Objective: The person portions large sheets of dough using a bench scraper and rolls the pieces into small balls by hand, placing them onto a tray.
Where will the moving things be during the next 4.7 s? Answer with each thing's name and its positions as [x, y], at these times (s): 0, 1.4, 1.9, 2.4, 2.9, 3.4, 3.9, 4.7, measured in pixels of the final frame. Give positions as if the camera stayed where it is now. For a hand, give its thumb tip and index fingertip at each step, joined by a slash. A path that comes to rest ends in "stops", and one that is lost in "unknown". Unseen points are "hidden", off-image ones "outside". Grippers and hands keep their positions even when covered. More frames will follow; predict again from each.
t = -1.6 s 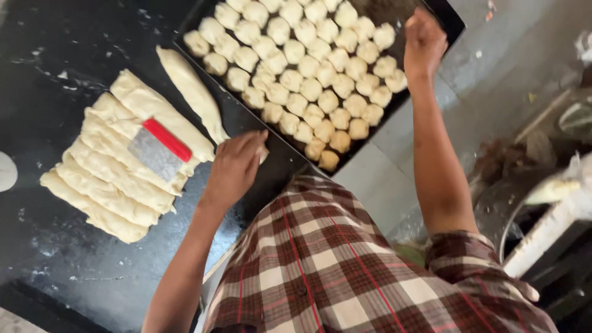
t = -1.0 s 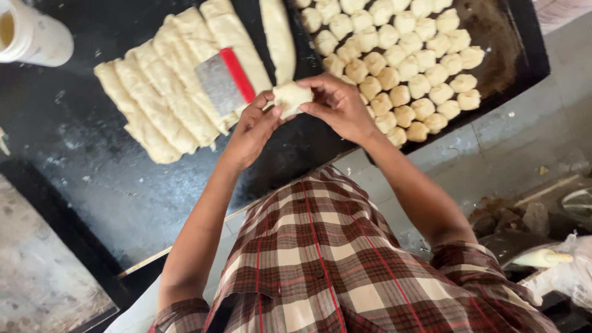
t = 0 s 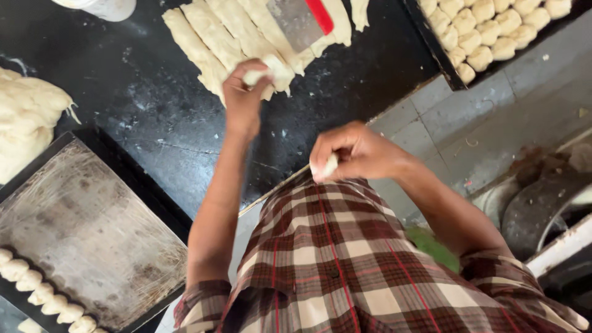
bench scraper with red handle: [302, 19] [302, 19] [302, 19] [302, 19] [270, 25] outside outside outside
small dough piece: [266, 74] [439, 42] outside hidden hidden hidden hidden hidden
long dough strip: [196, 54] [196, 54] [196, 54] [196, 54] [196, 54] [196, 54] [203, 68] [347, 68]
tiny dough scrap: [329, 166] [293, 98] stops
left hand: [281, 83]/[273, 67] [427, 47]/[442, 20] [559, 17]/outside [432, 102]/[442, 67] [440, 259]/[448, 195] [229, 228]/[208, 181] [214, 125]/[199, 116] [329, 96]/[325, 77]
right hand: [316, 154]/[312, 136] [435, 39]/outside outside [472, 15]/[463, 6] [266, 40]/[263, 16] [259, 0]/outside [183, 58]/[167, 26] [384, 76]/[365, 59]

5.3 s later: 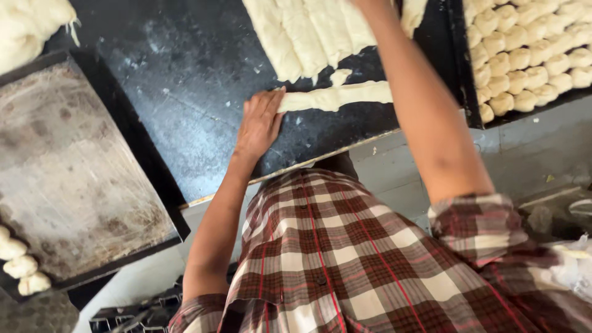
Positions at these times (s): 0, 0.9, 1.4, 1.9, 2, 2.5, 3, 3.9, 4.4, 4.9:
bench scraper with red handle: [342, 22] [345, 94] [428, 94] outside stops
long dough strip: [333, 97] [390, 94] hidden hidden hidden hidden hidden hidden hidden hidden
small dough piece: hidden [294, 103] [299, 80] [360, 87] [361, 80] [347, 99] [375, 104] [531, 114] hidden hidden
small dough piece: hidden [325, 106] [325, 106] [325, 106] [325, 106] [325, 106] [325, 106] [325, 106] [313, 88] [300, 69]
left hand: [287, 114]/[286, 84] [293, 120]/[297, 106] [294, 90]/[291, 65] [359, 92]/[352, 51] [355, 87]/[357, 60] [341, 116]/[344, 97] [359, 98]/[362, 86] [550, 101]/[537, 47] [392, 107]/[392, 83] [288, 66]/[298, 56]
right hand: [340, 11]/outside [357, 88]/[380, 63] [430, 95]/[452, 82] [384, 81]/[386, 45] [375, 92]/[374, 77] [355, 104]/[348, 81] [385, 113]/[395, 78] [519, 133]/[544, 121] outside [339, 79]/[331, 73]

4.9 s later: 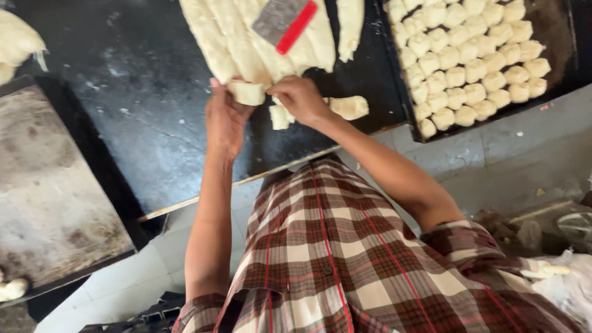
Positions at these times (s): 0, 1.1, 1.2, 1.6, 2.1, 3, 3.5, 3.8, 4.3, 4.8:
small dough piece: [246, 93] [296, 112] [302, 119] [296, 83] [347, 61] hidden hidden hidden hidden hidden
small dough piece: [280, 116] [280, 116] [280, 116] [280, 116] [280, 116] [280, 116] [293, 123] [251, 104] [252, 117] [239, 92]
tiny dough scrap: hidden hidden hidden [311, 150] [320, 133] [337, 100] [337, 100] [315, 97] hidden hidden
left hand: [229, 91]/[239, 81] [294, 117]/[305, 95] [294, 120]/[308, 103] [303, 94]/[301, 77] [348, 69]/[350, 41] [377, 57]/[360, 7] [286, 137]/[289, 120] [244, 108]/[239, 97] [251, 130]/[245, 98] [240, 108]/[235, 71]
right hand: [279, 99]/[272, 94] [308, 125]/[302, 108] [316, 116]/[317, 95] [320, 141]/[320, 127] [359, 102]/[357, 91] unknown

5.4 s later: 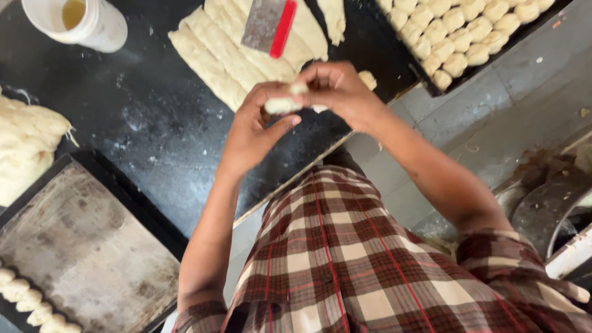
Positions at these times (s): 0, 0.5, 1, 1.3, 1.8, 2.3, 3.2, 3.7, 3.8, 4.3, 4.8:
small dough piece: [283, 102] [312, 59] [326, 67] [376, 60] hidden hidden hidden hidden hidden hidden hidden
small dough piece: [320, 107] [320, 107] [320, 107] [319, 113] [317, 125] [315, 136] [187, 147] [192, 157] [198, 149] [213, 115] [292, 93]
tiny dough scrap: hidden hidden hidden hidden hidden hidden hidden hidden hidden [143, 183] [266, 113]
left hand: [291, 115]/[287, 100] [310, 73]/[303, 48] [325, 69]/[322, 38] [366, 83]/[386, 44] [429, 88]/[418, 0] [313, 152]/[313, 139] [190, 168]/[169, 146] [190, 164]/[190, 143] [198, 170]/[194, 148] [223, 128]/[211, 107] [285, 98]/[286, 76]
right hand: [295, 98]/[294, 83] [319, 89]/[322, 83] [341, 87]/[342, 71] [377, 61]/[376, 20] unknown

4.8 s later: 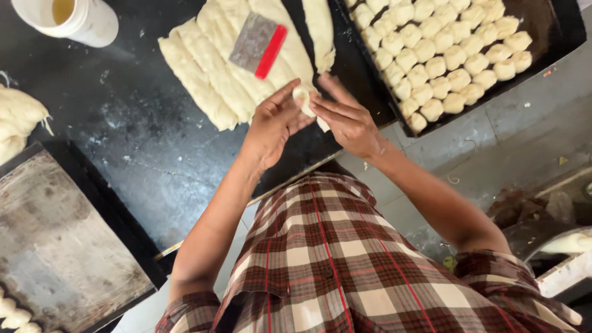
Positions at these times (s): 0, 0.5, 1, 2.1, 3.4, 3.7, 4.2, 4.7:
bench scraper with red handle: [258, 45] [258, 45] [258, 45] [220, 43] [248, 45] stops
small dough piece: [304, 98] [379, 70] hidden hidden hidden hidden hidden hidden
small dough piece: [324, 122] [324, 122] [324, 122] [246, 120] [250, 108] [236, 92] [262, 109] [250, 94]
tiny dough scrap: [292, 108] [424, 54] [424, 54] hidden hidden hidden hidden hidden
left hand: [297, 102]/[300, 80] [375, 64]/[353, 25] [342, 146]/[340, 118] [237, 150]/[225, 126] [254, 115]/[251, 94] [231, 97]/[234, 83] [262, 111]/[261, 92] [256, 111]/[258, 89]
right hand: [311, 118]/[306, 107] [376, 76]/[378, 55] outside [220, 50]/[210, 40] [271, 92]/[266, 76] [284, 88]/[281, 85] [258, 109]/[255, 94] [268, 100]/[259, 83]

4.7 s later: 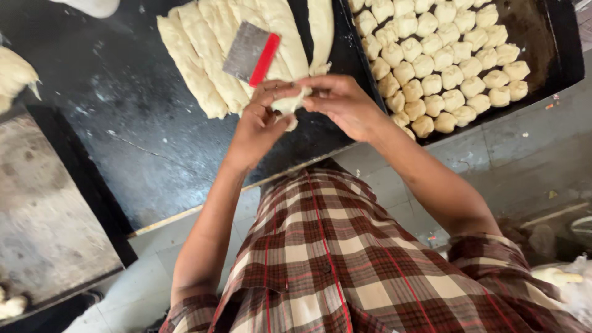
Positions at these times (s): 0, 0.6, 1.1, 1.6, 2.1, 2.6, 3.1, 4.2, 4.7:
small dough piece: [290, 101] [311, 85] [389, 81] outside hidden hidden hidden hidden hidden
small dough piece: [290, 123] [290, 123] [290, 123] [290, 123] [273, 90] [279, 116] [269, 119] [309, 81] [335, 74]
left hand: [291, 118]/[298, 97] [309, 95]/[322, 76] [385, 64]/[367, 25] [348, 111]/[346, 83] [282, 98]/[278, 76] [275, 122]/[263, 90] [265, 123]/[265, 94] [314, 85]/[317, 61] [354, 67]/[350, 38]
right hand: [305, 108]/[297, 91] [308, 113]/[305, 103] [389, 96]/[414, 61] outside [344, 75]/[342, 65] [282, 113]/[284, 76] [274, 128]/[270, 117] [331, 104]/[329, 95] [357, 83]/[359, 51]

